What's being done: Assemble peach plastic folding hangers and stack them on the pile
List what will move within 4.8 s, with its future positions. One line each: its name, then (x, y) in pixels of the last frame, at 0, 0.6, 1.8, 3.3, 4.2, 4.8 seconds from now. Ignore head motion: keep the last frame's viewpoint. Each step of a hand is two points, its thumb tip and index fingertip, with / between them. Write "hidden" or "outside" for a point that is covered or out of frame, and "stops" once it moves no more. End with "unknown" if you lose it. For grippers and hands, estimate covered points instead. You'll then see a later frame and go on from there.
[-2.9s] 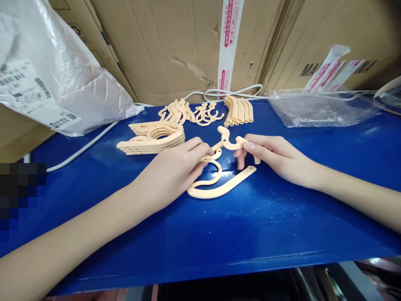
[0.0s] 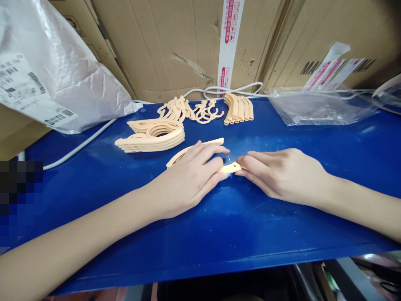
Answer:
peach folding hanger: (207, 161) (208, 161) (209, 161) (211, 166) (218, 178) (219, 180)
peach notched hanger connector: (243, 167) (244, 169) (252, 168) (254, 172) (247, 185) hidden
left hand: (225, 175)/(222, 181) (226, 176)/(222, 181) (225, 175)/(223, 180) (229, 178)/(221, 179) (214, 163)/(218, 152) (218, 168)/(218, 156)
right hand: (240, 173)/(247, 172) (241, 171)/(243, 164) (243, 174)/(231, 165) (245, 188)/(240, 182) (264, 184)/(246, 200) (247, 201)/(237, 202)

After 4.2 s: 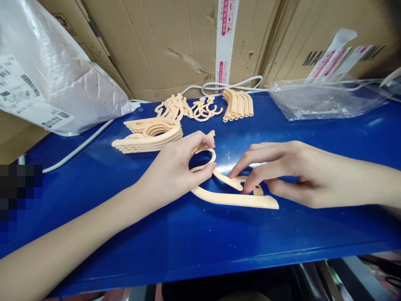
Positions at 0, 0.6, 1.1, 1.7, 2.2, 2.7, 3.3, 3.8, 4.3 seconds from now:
peach folding hanger: (216, 177) (218, 180) (222, 171) (229, 174) (235, 176) (240, 174) (240, 173) (237, 180) (231, 158)
left hand: (211, 162)/(216, 150) (216, 167)/(216, 154) (222, 170)/(220, 160) (204, 170)/(224, 161) (210, 183)/(242, 161) (222, 179)/(230, 166) (223, 179)/(230, 167) (230, 207)/(231, 160) (227, 187)/(221, 141)
right hand: (263, 182)/(245, 199) (246, 201)/(236, 201) (247, 169)/(235, 172) (248, 154)/(243, 167) (245, 157)/(244, 165) (238, 162)/(239, 155) (246, 163)/(236, 163) (242, 162)/(240, 157) (249, 156)/(259, 168)

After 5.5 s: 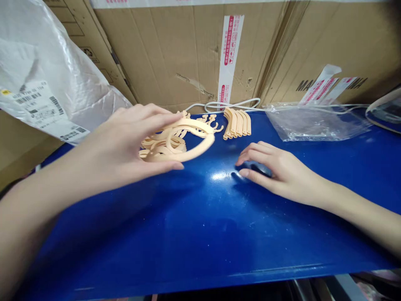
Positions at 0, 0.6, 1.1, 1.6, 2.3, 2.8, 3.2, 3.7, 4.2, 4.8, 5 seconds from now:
peach folding hanger: (180, 139) (159, 144) stops
left hand: (187, 164)/(187, 117) (160, 155)/(164, 131) (158, 155)/(163, 131) (159, 156)/(164, 131) (153, 164)/(154, 123) (129, 138)/(131, 122) (137, 139)/(139, 133) (139, 137)/(143, 135) (133, 136)/(136, 132) (136, 133)/(142, 130) (136, 134)/(142, 135)
right hand: (242, 172)/(238, 169) (238, 190)/(224, 166) stops

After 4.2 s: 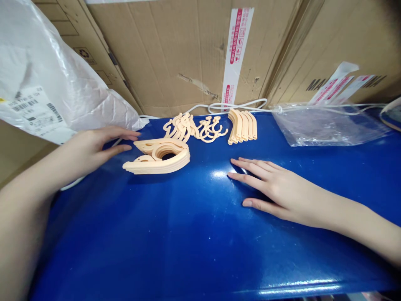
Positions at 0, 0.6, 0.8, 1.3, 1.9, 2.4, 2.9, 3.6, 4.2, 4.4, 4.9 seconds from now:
left hand: (135, 146)/(138, 137) (139, 142)/(144, 136) (139, 144)/(144, 141) (140, 144)/(144, 143) (127, 133)/(132, 135) (125, 173)/(124, 161) (134, 172)/(123, 166) (173, 157)/(171, 155) (229, 194)/(234, 175) (228, 192)/(234, 175) unknown
right hand: (245, 201)/(228, 175) (245, 201)/(229, 176) (245, 201)/(229, 176) (245, 201)/(229, 176) (245, 201)/(229, 176) (245, 201)/(229, 176) (245, 201)/(229, 176) (246, 198)/(229, 176) (248, 117)/(253, 110) (244, 117)/(253, 113) (249, 124)/(252, 115)

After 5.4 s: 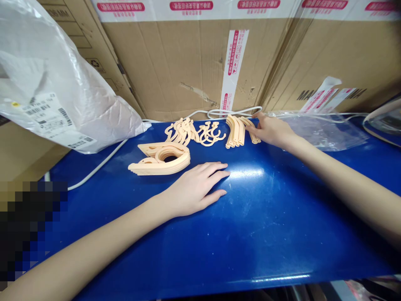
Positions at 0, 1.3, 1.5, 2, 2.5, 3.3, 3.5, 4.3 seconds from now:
pair of peach curved hanger arms: (251, 130) (234, 192) (233, 193) (227, 198) (225, 198) (228, 200) stops
left hand: (226, 193)/(231, 177) (220, 198)/(212, 191) (216, 198)/(210, 195) (206, 205)/(204, 199) (211, 206)/(202, 200) (211, 206)/(201, 200) (213, 213)/(198, 202) (211, 209)/(197, 205)
right hand: (247, 127)/(251, 119) (243, 193)/(242, 190) (241, 195)/(242, 193) (234, 202)/(233, 196) (229, 205)/(229, 191) (219, 138)/(218, 137) (220, 136)/(219, 137) (218, 132)/(218, 131)

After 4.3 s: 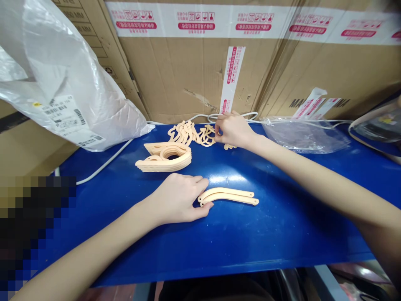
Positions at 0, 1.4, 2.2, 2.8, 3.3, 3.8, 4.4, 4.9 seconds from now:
peach hanger hook: (214, 135) (203, 169) (208, 170) stops
peach notched hanger connector: (172, 133) (176, 132) (168, 123) (199, 139) (232, 158) (232, 167) (232, 168) (237, 168)
peach notched hanger connector: (177, 132) (178, 131) (169, 121) (196, 137) (226, 154) (221, 168) (221, 164) (225, 163)
left hand: (210, 202)/(197, 199) (178, 140)/(169, 141) (171, 128)/(163, 132) unknown
right hand: (217, 134)/(218, 133) (214, 182)/(210, 183) (214, 183)/(210, 183) (213, 180)/(210, 182) (237, 144)/(229, 158) (237, 163)/(233, 167) (244, 168)/(242, 164) (245, 162)/(247, 161)

